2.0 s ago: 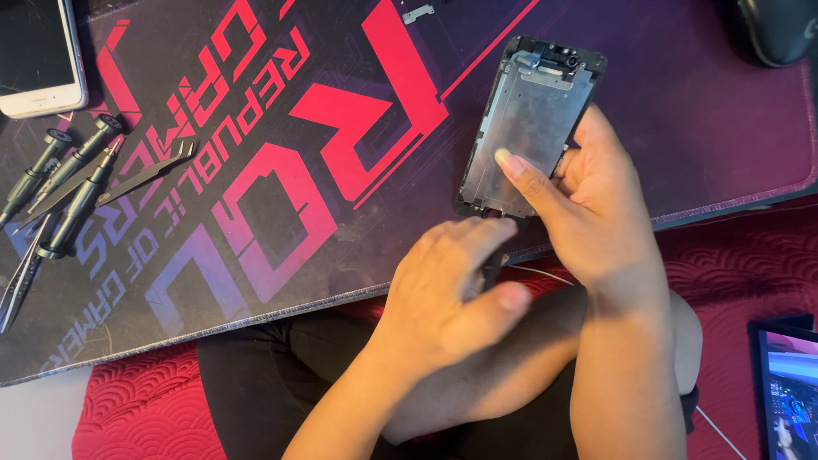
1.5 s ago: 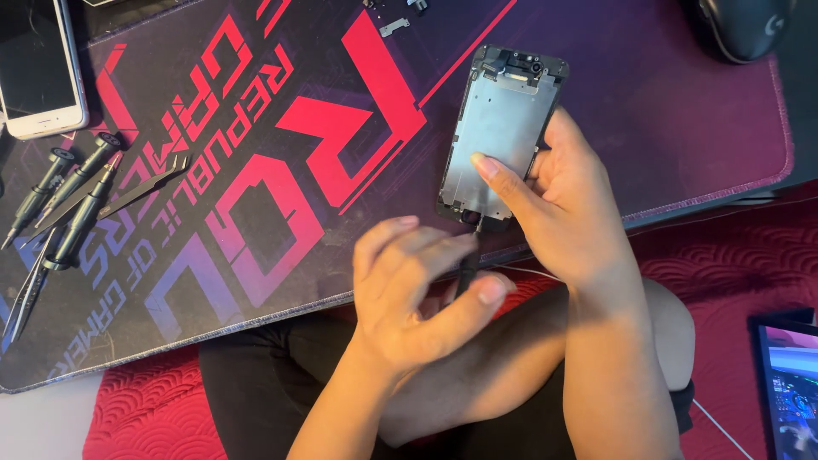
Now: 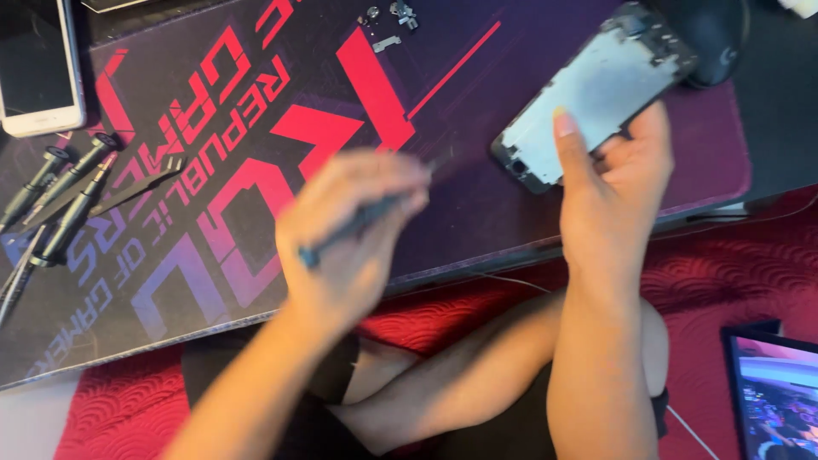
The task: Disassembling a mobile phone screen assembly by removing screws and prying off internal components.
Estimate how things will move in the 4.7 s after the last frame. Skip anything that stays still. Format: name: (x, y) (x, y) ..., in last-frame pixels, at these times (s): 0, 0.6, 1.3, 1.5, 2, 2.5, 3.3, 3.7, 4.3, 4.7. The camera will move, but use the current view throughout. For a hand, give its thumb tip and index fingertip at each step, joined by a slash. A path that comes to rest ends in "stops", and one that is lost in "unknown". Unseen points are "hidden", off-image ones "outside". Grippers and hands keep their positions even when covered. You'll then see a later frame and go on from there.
black phone screen assembly: (593, 98) (600, 94) (616, 126) (592, 148) (500, 224) (501, 228) stops
dark precision screwdriver: (364, 215) (433, 91) (397, 196) (422, 319) (378, 354) (365, 377) (400, 379) (375, 361) (356, 355) (344, 321)
silver metal shield plate: (588, 102) (596, 97) (611, 131) (588, 153) (495, 228) (493, 231) (487, 236) (487, 229) stops
left hand: (422, 190)/(421, 174) (422, 82)/(462, 60) (443, 186)/(432, 172) (461, 307)/(368, 279) (316, 440)/(410, 292) (423, 356)/(285, 439) (422, 455)/(415, 317) (424, 367)/(376, 424) (359, 387)/(353, 346) (390, 299)/(350, 304)
right hand: (559, 113)/(599, 71) (569, 108)/(605, 66) (603, 142)/(586, 95) (624, 161)/(549, 113) (560, 249)/(497, 196) (569, 253)/(504, 206) (545, 260)/(508, 214) (537, 252)/(512, 209) stops

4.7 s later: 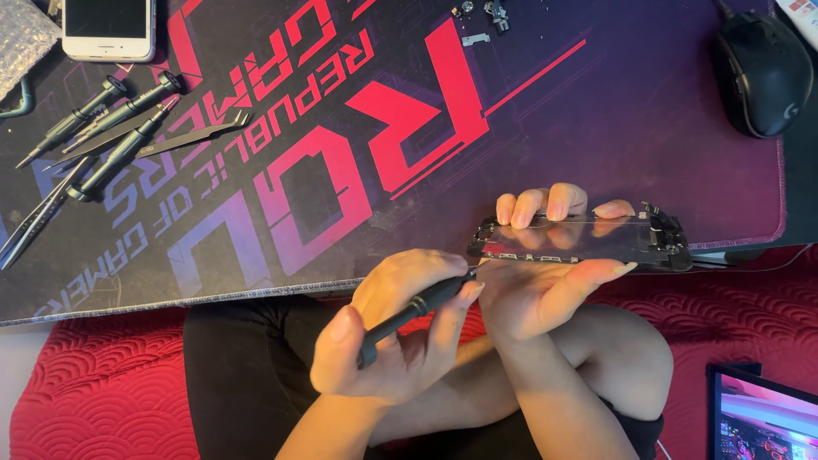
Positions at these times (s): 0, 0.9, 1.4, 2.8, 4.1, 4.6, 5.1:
black phone screen assembly: (579, 243) (796, 215) (793, 212) (634, 244) (614, 248) (623, 245) (625, 247)
dark precision screwdriver: (419, 307) (545, 108) (504, 179) (559, 342) (593, 361) (592, 356) (615, 371)
silver metal shield plate: (571, 240) hidden hidden (626, 243) (605, 248) (615, 244) (618, 245)
left hand: (463, 292)/(434, 291) (570, 88)/(571, 83) (552, 166)/(541, 155) (595, 349)/(544, 278) (554, 386)/(619, 303) (553, 386)/(620, 303) (577, 398)/(619, 316)
right hand: (623, 266)/(594, 222) outside/(805, 207) outside/(803, 198) (729, 299)/(646, 221) (658, 297)/(647, 249) (707, 290)/(643, 222) (707, 302)/(652, 229)

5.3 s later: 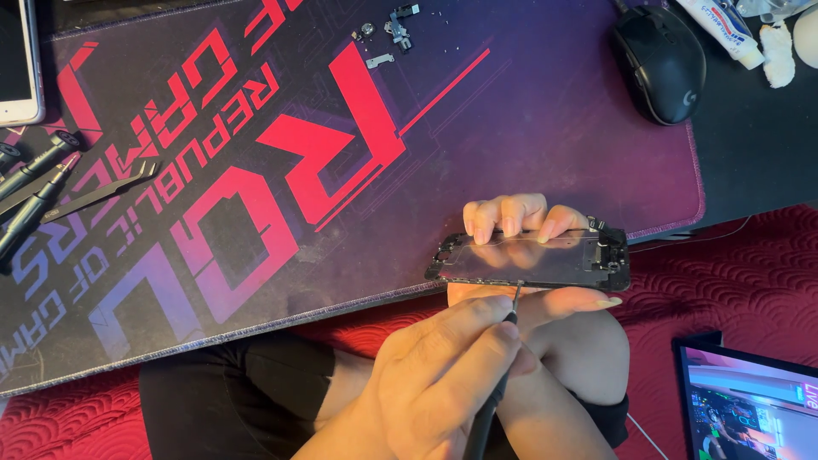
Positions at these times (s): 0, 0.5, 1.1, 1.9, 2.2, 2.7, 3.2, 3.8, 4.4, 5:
black phone screen assembly: (528, 259) (530, 273) (526, 257) (525, 254) (523, 253) (521, 251) (562, 250) (573, 246) (576, 249) (585, 217)
dark precision screwdriver: (492, 390) (494, 392) (502, 389) (462, 363) (460, 350) (433, 350) (468, 108) (469, 108) (419, 58) (439, 289)
silver metal shield plate: (521, 258) (524, 272) (521, 256) (521, 253) (516, 252) (515, 250) (557, 249) (570, 245) (572, 249) (581, 220)
left hand: (446, 439)/(505, 345) (489, 420)/(510, 337) (491, 432)/(506, 357) (449, 405)/(467, 315) (477, 396)/(439, 408) (450, 334)/(447, 318) (484, 96)/(508, 84) (472, 97)/(474, 78) (466, 36)/(453, 38) (458, 230)/(456, 217)
right hand: (602, 314)/(545, 243) (598, 328)/(544, 254) (592, 293)/(540, 244) (583, 271)/(543, 237) (585, 276)/(540, 234) (586, 273)/(540, 232) (646, 280)/(577, 230) (645, 275)/(581, 229) (662, 287)/(579, 209) (691, 204)/(581, 168)

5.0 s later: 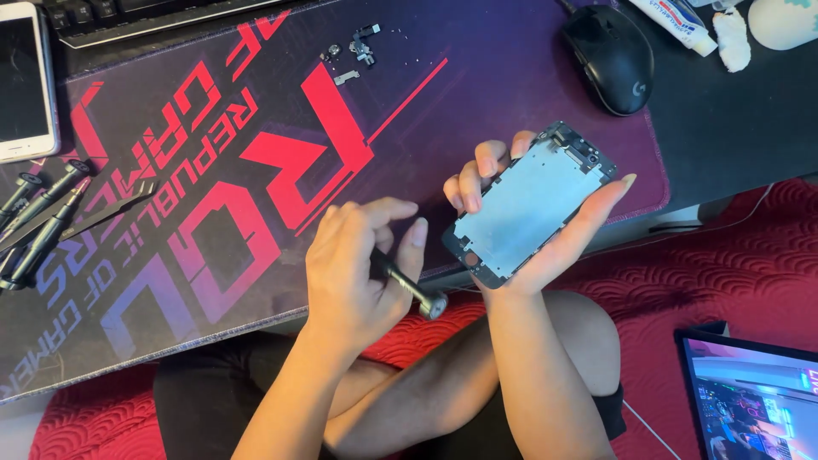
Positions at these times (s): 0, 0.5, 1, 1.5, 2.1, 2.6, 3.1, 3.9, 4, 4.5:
black phone screen assembly: (529, 204) (530, 206) (530, 203) (523, 202) (519, 203) (512, 209) (508, 197) (571, 213) (585, 218) (628, 222)
dark precision screwdriver: (399, 279) (395, 257) (408, 289) (444, 311) (442, 310) (429, 298) (422, 306) (397, 246) (450, 194) (507, 176)
silver metal shield plate: (525, 208) (526, 209) (526, 207) (515, 205) (512, 206) (492, 185) (480, 192) (452, 96) (472, 66) (488, 51)
left hand: (415, 224)/(410, 212) (404, 220)/(399, 204) (431, 234)/(429, 222) (425, 246)/(445, 239) (430, 262)/(447, 241) (417, 247)/(421, 228) (440, 248)/(437, 238) (406, 154)/(407, 157) (454, 118)/(451, 121) (505, 131)/(480, 122)
right hand: (625, 186)/(518, 159) (625, 186)/(518, 160) (624, 185)/(516, 157) (611, 185)/(499, 159) (604, 181)/(494, 160) (552, 173)/(492, 160) (504, 181)/(501, 160) (633, 207)/(593, 183) (647, 214)/(611, 189) (695, 223)/(652, 188)

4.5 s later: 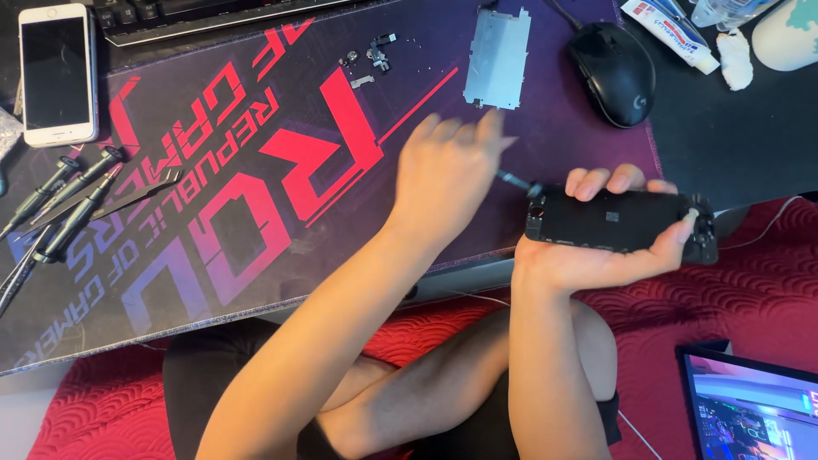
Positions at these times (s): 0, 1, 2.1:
black phone screen assembly: (619, 222) (521, 191) (519, 195)
dark precision screwdriver: (509, 178) (389, 253) (389, 255)
left hand: (509, 135)/(485, 124) (375, 208)/(374, 203) (378, 207)/(374, 202)
right hand: (680, 225)/(643, 191) (615, 156)/(488, 141) (608, 163)/(483, 154)

